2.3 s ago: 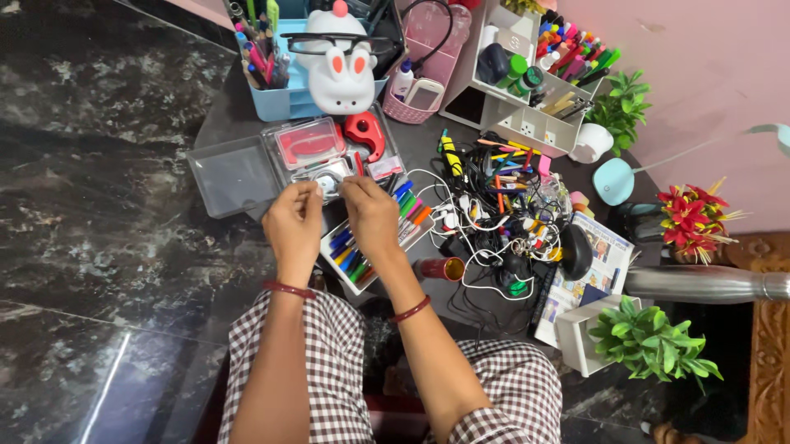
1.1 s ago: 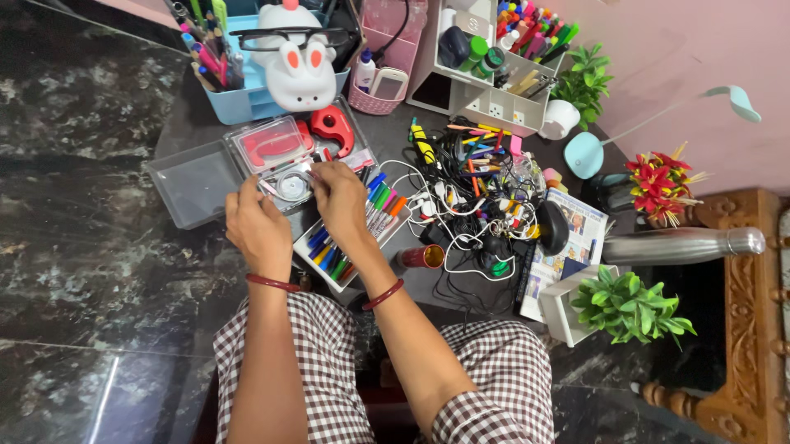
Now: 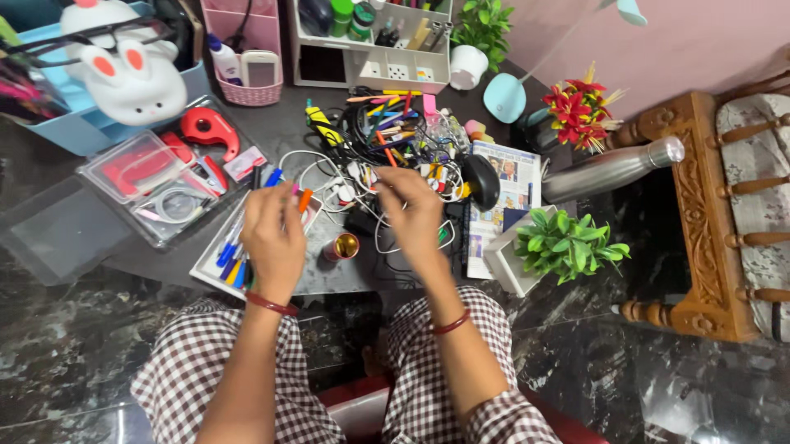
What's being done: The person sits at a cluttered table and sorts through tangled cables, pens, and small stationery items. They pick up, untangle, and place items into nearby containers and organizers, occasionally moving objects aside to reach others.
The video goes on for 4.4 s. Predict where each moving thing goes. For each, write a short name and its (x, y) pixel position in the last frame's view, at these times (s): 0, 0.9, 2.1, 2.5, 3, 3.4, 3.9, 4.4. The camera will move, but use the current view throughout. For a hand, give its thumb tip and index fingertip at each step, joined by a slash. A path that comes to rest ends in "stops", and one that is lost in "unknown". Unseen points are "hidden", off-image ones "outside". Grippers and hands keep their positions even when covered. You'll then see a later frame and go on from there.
left hand: (290, 201)/(288, 186) (309, 192)/(312, 181) (311, 193)/(313, 183) (312, 194)/(314, 183) (313, 194)/(316, 183) (314, 195)/(317, 184) (320, 195)/(324, 183) (328, 199)/(330, 187)
right hand: (380, 187)/(381, 171) (383, 205)/(369, 195) (423, 189)/(409, 176) (364, 224)/(337, 198) (446, 199)/(447, 176) (430, 196)/(454, 167) (372, 193)/(375, 190) (372, 189)/(369, 186)

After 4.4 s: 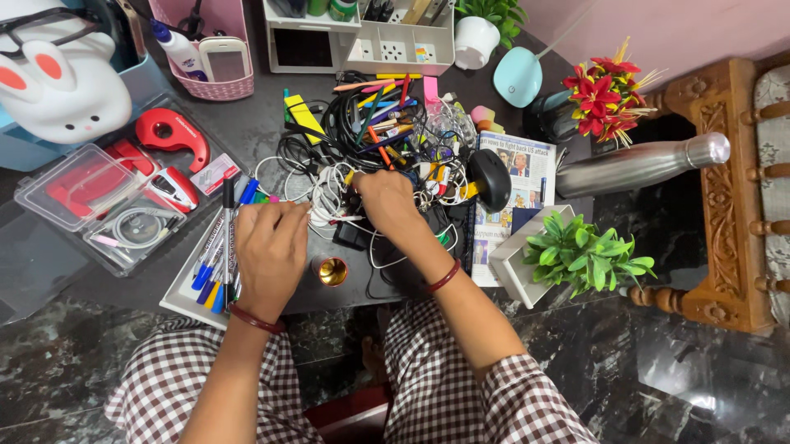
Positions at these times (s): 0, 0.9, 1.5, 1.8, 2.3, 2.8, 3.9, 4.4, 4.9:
small red and gold cylindrical container: (332, 270) (332, 270) (332, 270) (334, 278) (318, 280) (312, 276) (299, 278) (298, 287) (297, 302)
left hand: (307, 218)/(308, 204) (303, 217)/(303, 205) (293, 267)/(295, 225) (346, 298)/(338, 265) (323, 294)/(321, 268) (322, 294)/(317, 261) (320, 287)/(305, 258) (316, 300)/(303, 271) (308, 321)/(306, 287)
right hand: (365, 190)/(361, 186) (357, 194)/(360, 186) (341, 233)/(343, 226) (330, 237)/(341, 230) (337, 236)/(343, 231) (333, 232)/(337, 227) (332, 276)/(329, 262) (341, 293)/(348, 255) (311, 270)/(316, 243)

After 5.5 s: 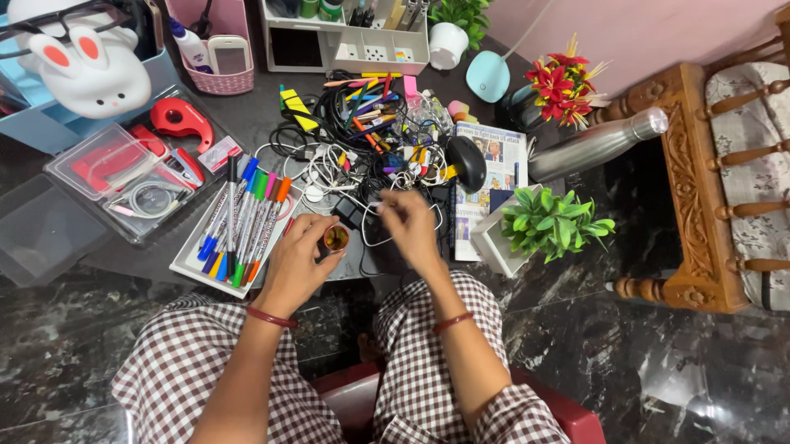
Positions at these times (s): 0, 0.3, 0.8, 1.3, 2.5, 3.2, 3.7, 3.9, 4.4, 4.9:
black computer mouse: (467, 163) (467, 163) (467, 163) (467, 163) (467, 163) (470, 154) (464, 145) (458, 144) (456, 150) (448, 161)
tangle of white and black cables: (352, 176) (352, 176) (352, 176) (352, 176) (352, 176) (367, 178) (396, 172) (399, 159) (386, 167) (373, 180)
left hand: (341, 258)/(336, 222) (342, 255)/(335, 222) (334, 248)/(328, 217) (333, 250)/(326, 219) (357, 196)/(343, 175) (423, 173)/(430, 158) (391, 156)/(395, 132) (392, 121)/(397, 96) (375, 123)/(394, 100) (360, 144)/(367, 131)
right hand: (381, 210)/(383, 196) (372, 148)/(368, 129) (373, 204)/(359, 189) (346, 272)/(333, 258) (389, 210)/(400, 187) (461, 174)/(491, 147) (461, 161)/(486, 143) (459, 158)/(479, 137) (457, 163)/(477, 143) (456, 186)/(466, 153)

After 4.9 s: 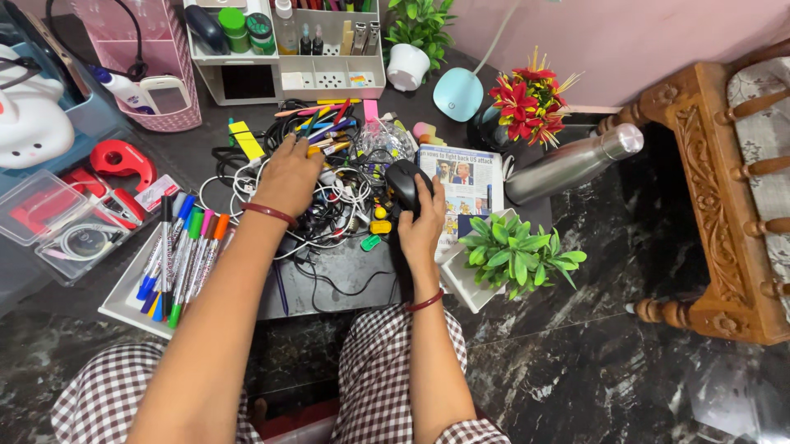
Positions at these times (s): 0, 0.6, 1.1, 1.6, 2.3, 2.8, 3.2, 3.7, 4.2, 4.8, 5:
tangle of white and black cables: (323, 207) (296, 197) stops
small red and white tubes: hidden hidden hidden hidden hidden hidden hidden (353, 222) (215, 178) (131, 198) (124, 202)
left hand: (306, 172)/(314, 158) (247, 194)/(258, 176) (124, 349)/(134, 327) (88, 413)/(83, 404) (195, 372)/(176, 366) (239, 266)/(227, 254) (249, 246)/(238, 235) (280, 233)/(265, 221) (203, 193)/(201, 175) (126, 201)/(121, 181) (116, 206)/(109, 189)
right hand: (412, 212)/(420, 177) (417, 224)/(418, 192) (419, 228)/(421, 198) (374, 241)/(366, 219) (355, 232)/(358, 220) (353, 206)/(357, 202) (345, 206)/(356, 206) (355, 231)/(358, 234) (207, 190)/(201, 151) (126, 218)/(128, 193) (112, 226)/(115, 195)

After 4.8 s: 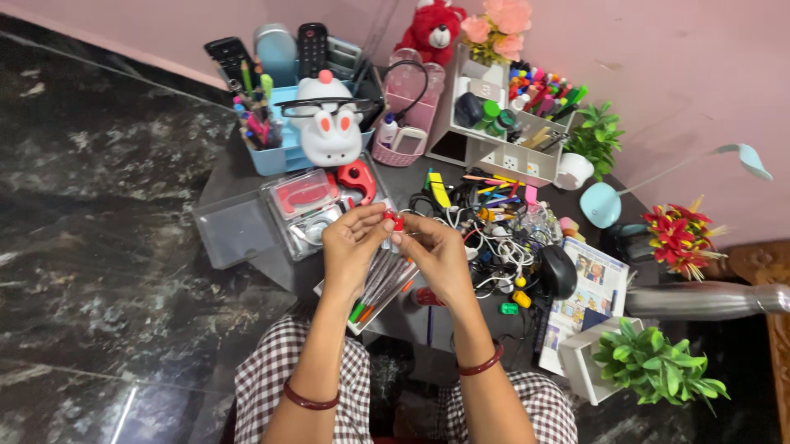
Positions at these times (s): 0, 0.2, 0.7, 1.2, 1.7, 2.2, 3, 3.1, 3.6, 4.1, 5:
small red and white tubes: (394, 223) (384, 224) (386, 228) (519, 183) (531, 77) hidden hidden hidden hidden hidden hidden
left hand: (389, 225)/(384, 207) (377, 225)/(370, 209) (380, 232)/(371, 214) (429, 224)/(420, 199) (439, 220)/(431, 196) (436, 218)/(426, 193) (436, 218)/(427, 194) (432, 214)/(423, 193) (427, 213)/(421, 197) stops
right hand: (394, 238)/(393, 219) (378, 241)/(381, 217) (380, 248)/(395, 216) (514, 196)/(528, 176) (519, 87)/(540, 79) (505, 86)/(526, 80) (528, 105)/(539, 96) (539, 131)/(546, 123) (524, 225)/(527, 218) (516, 223)/(512, 217) (531, 88)/(533, 98)

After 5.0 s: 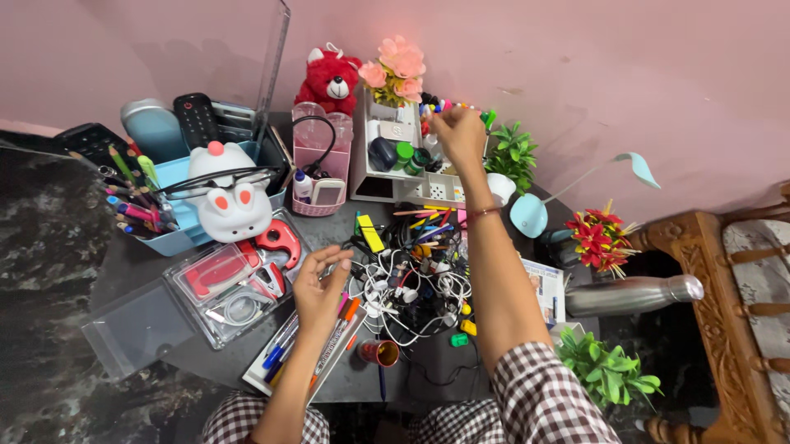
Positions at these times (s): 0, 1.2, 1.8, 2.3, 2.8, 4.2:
left hand: (346, 264)/(337, 248) (356, 269)/(347, 253) (352, 267)/(343, 252) (349, 265)/(341, 251) (351, 267)/(342, 252) (376, 280)/(368, 263)
right hand: (430, 117)/(435, 124) (440, 247)/(442, 238) (446, 226)/(447, 221) (425, 110)/(430, 103) (469, 190)/(468, 186) (462, 290)/(463, 277)

